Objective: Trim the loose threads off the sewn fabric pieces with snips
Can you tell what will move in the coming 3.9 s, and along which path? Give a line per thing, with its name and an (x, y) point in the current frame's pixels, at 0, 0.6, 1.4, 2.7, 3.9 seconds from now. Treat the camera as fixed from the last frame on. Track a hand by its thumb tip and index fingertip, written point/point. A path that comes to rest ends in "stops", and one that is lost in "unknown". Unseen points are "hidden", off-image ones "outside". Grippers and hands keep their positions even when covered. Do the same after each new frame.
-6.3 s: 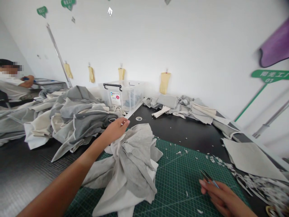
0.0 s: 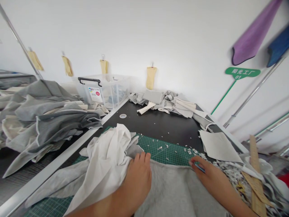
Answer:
blue-handled thread snips: (199, 167) (158, 163) (160, 165) (162, 166) (166, 165)
light gray fabric piece: (174, 190) (180, 191) (176, 198) (174, 202) (178, 191)
left hand: (148, 167)/(152, 159) (147, 160)/(150, 162) (151, 158)/(154, 160) (155, 164)/(156, 165) (156, 163)/(150, 168)
right hand: (193, 164)/(191, 163) (160, 165)/(155, 160) (158, 164)/(156, 162) (156, 164)/(154, 163) (157, 159)/(154, 164)

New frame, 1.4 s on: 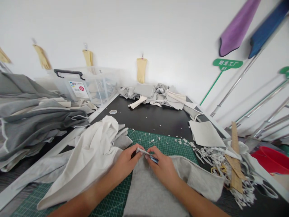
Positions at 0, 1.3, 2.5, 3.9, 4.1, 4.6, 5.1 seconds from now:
blue-handled thread snips: (151, 157) (153, 158) (157, 157) (156, 155) stops
light gray fabric piece: (167, 187) (165, 191) (168, 181) (171, 177) (171, 177) (171, 177) (167, 183)
left hand: (142, 152)/(145, 154) (146, 157)/(147, 158) (147, 157)/(142, 162) (147, 155)/(141, 163) (146, 155)/(141, 161) (145, 154)/(142, 159) (144, 152)/(144, 155)
right hand: (150, 157)/(148, 155) (147, 157)/(145, 157) (148, 152)/(145, 157) stops

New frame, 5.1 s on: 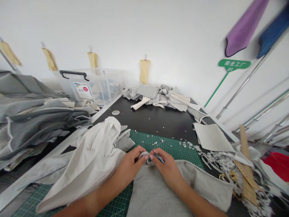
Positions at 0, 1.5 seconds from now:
right hand: (151, 155)/(150, 157) (150, 158)/(149, 163)

